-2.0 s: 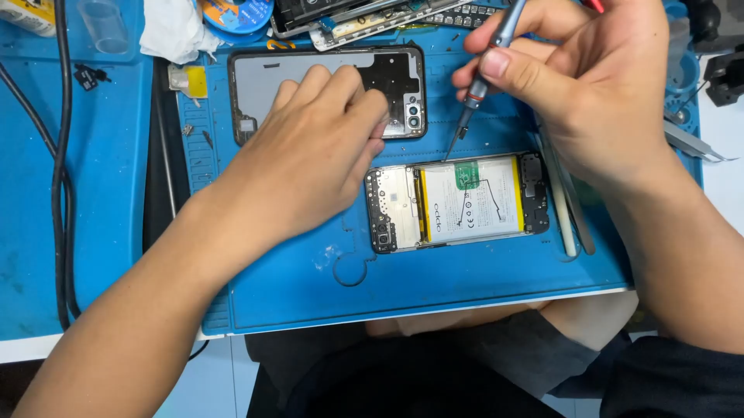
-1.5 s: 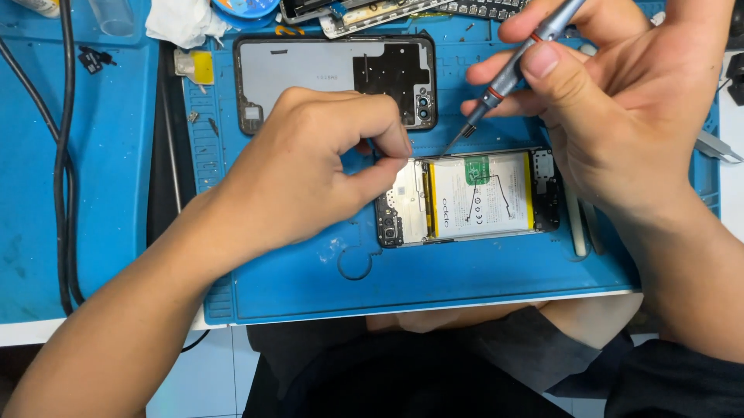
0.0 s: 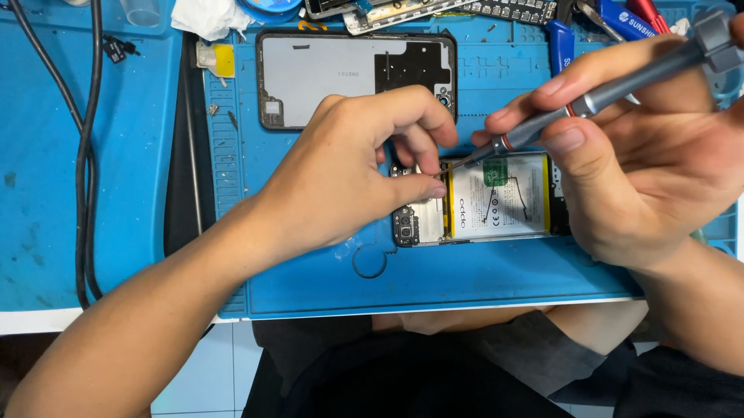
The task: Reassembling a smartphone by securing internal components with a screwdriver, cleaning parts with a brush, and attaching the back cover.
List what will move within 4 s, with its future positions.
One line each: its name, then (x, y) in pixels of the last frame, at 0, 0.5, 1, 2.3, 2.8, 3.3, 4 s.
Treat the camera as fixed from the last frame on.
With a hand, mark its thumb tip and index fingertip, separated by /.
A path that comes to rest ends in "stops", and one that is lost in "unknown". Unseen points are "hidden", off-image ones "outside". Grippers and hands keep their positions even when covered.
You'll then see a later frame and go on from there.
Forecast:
gray precision screwdriver with red rings: (581, 107) (580, 115) (597, 112) (568, 86) (595, 68) (620, 52) (587, 36)
left hand: (442, 188)/(448, 149) (442, 181)/(446, 141) (442, 167)/(441, 126) (462, 187)/(465, 141) (470, 264)/(492, 154) (484, 245)/(493, 135) (321, 358)/(299, 347)
right hand: (561, 114)/(559, 98) (554, 118)/(614, 57) (588, 107)/(586, 97) (604, 78)/(669, 1) unknown

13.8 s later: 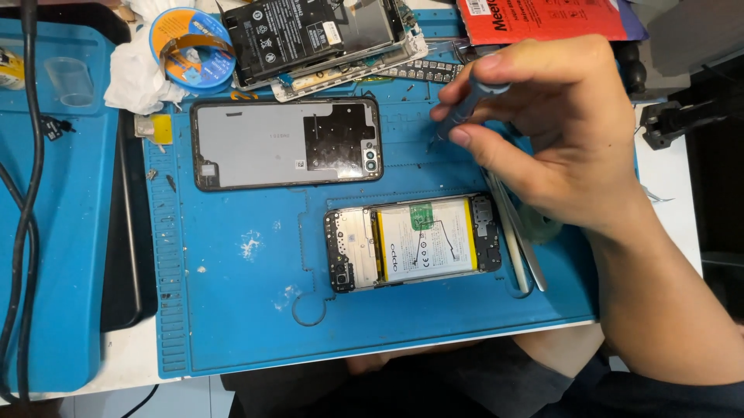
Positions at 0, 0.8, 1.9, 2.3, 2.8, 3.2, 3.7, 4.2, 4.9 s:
gray precision screwdriver with red rings: (463, 109) (459, 96) (470, 114) (465, 118) (465, 124) (465, 111) (476, 135) (467, 124) (463, 115)
right hand: (458, 135)/(494, 70) (447, 110)/(486, 49) (448, 133)/(499, 85) (447, 131)/(493, 85) (430, 152)/(482, 108) (440, 135)/(487, 100) (448, 155)/(508, 131) (463, 117)/(520, 105) (448, 128)/(503, 97)

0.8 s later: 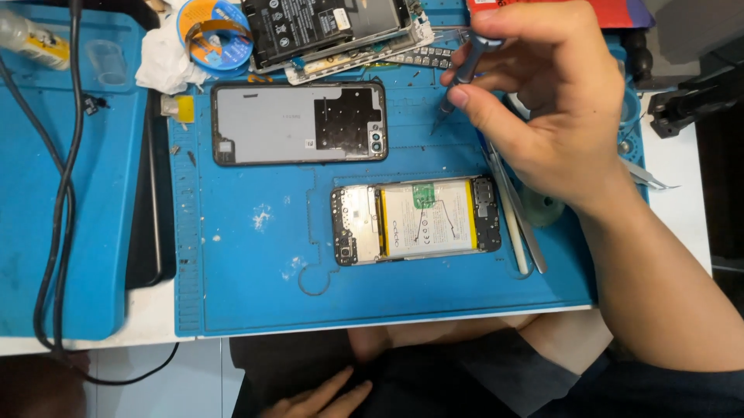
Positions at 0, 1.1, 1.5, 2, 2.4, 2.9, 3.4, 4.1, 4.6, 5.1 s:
gray precision screwdriver with red rings: (464, 72) (473, 88) (469, 92) (470, 100) (469, 87) (478, 107) (471, 97) (466, 88) (470, 84) (464, 87)
left hand: outside/(372, 381) (423, 135)/(425, 143) (420, 136)/(425, 142) (424, 136)/(433, 137) (420, 136)/(425, 142) (424, 138)/(427, 139) (421, 137)/(429, 140) (425, 136)/(429, 141) (426, 138)/(425, 140) (431, 144)/(414, 140)
right hand: (453, 88)/(488, 24) (454, 108)/(499, 57) (452, 107)/(495, 58) (437, 129)/(485, 82) (446, 112)/(489, 73) (453, 128)/(507, 101) (467, 92)/(519, 76) (453, 102)/(503, 68) (447, 107)/(502, 59) (442, 114)/(490, 73)

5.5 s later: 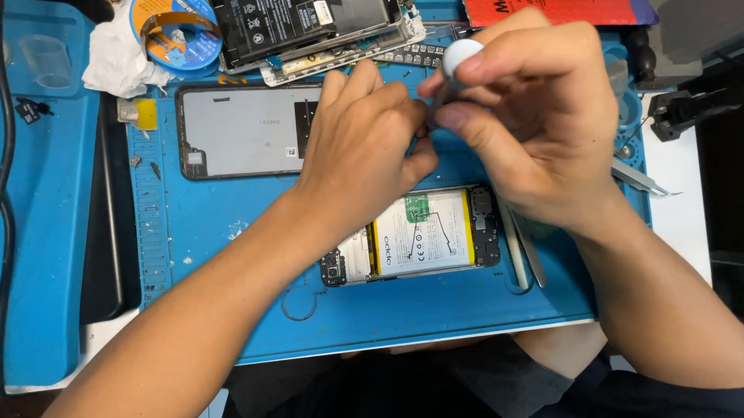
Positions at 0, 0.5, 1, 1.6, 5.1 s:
gray precision screwdriver with red rings: (446, 88) (452, 88) (535, 46) (516, 42) (320, 46)
left hand: (424, 139)/(407, 140) (420, 133)/(408, 134) (404, 120)/(402, 134) (367, 91)/(330, 106) (327, 82)/(331, 69)
right hand: (451, 105)/(483, 68) (465, 100)/(499, 49) (555, 27)/outside (512, 35)/outside outside

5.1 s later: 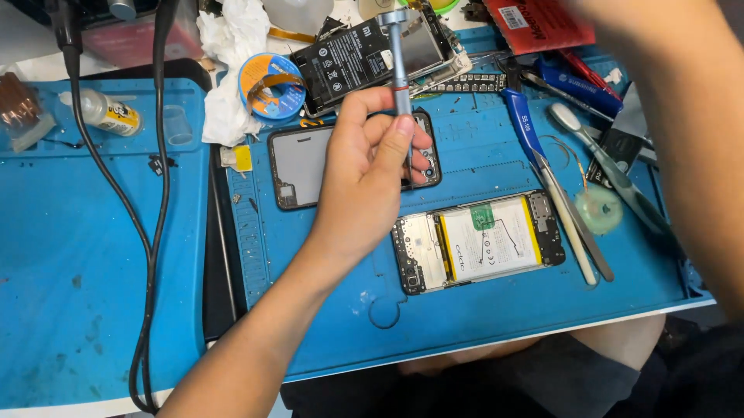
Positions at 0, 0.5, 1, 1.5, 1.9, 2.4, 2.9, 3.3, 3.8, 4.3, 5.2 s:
gray precision screwdriver with red rings: (401, 93) (489, 118) (535, 86) (537, 101) (532, 109) (504, 145) (485, 129) (524, 147) (518, 203) (484, 225) (478, 267)
left hand: (410, 122)/(408, 110) (446, 162)/(448, 123) (423, 144)/(428, 128) (399, 113)/(410, 108) (413, 161)/(413, 155) (478, 185)/(482, 153) (463, 171)/(454, 150) (474, 196)/(480, 176) (416, 219)/(431, 221) (408, 239)/(433, 255) (409, 249)/(410, 265)
right hand: (515, 11)/outside (508, 117)/(505, 97) (558, 86)/(564, 53) (557, 91)/(555, 64) (549, 101)/(547, 69) (519, 145)/(528, 120) (532, 141)/(534, 98) (527, 158)/(524, 130) (524, 225)/(569, 153) (491, 244)/(504, 198) (492, 296)/(454, 263)

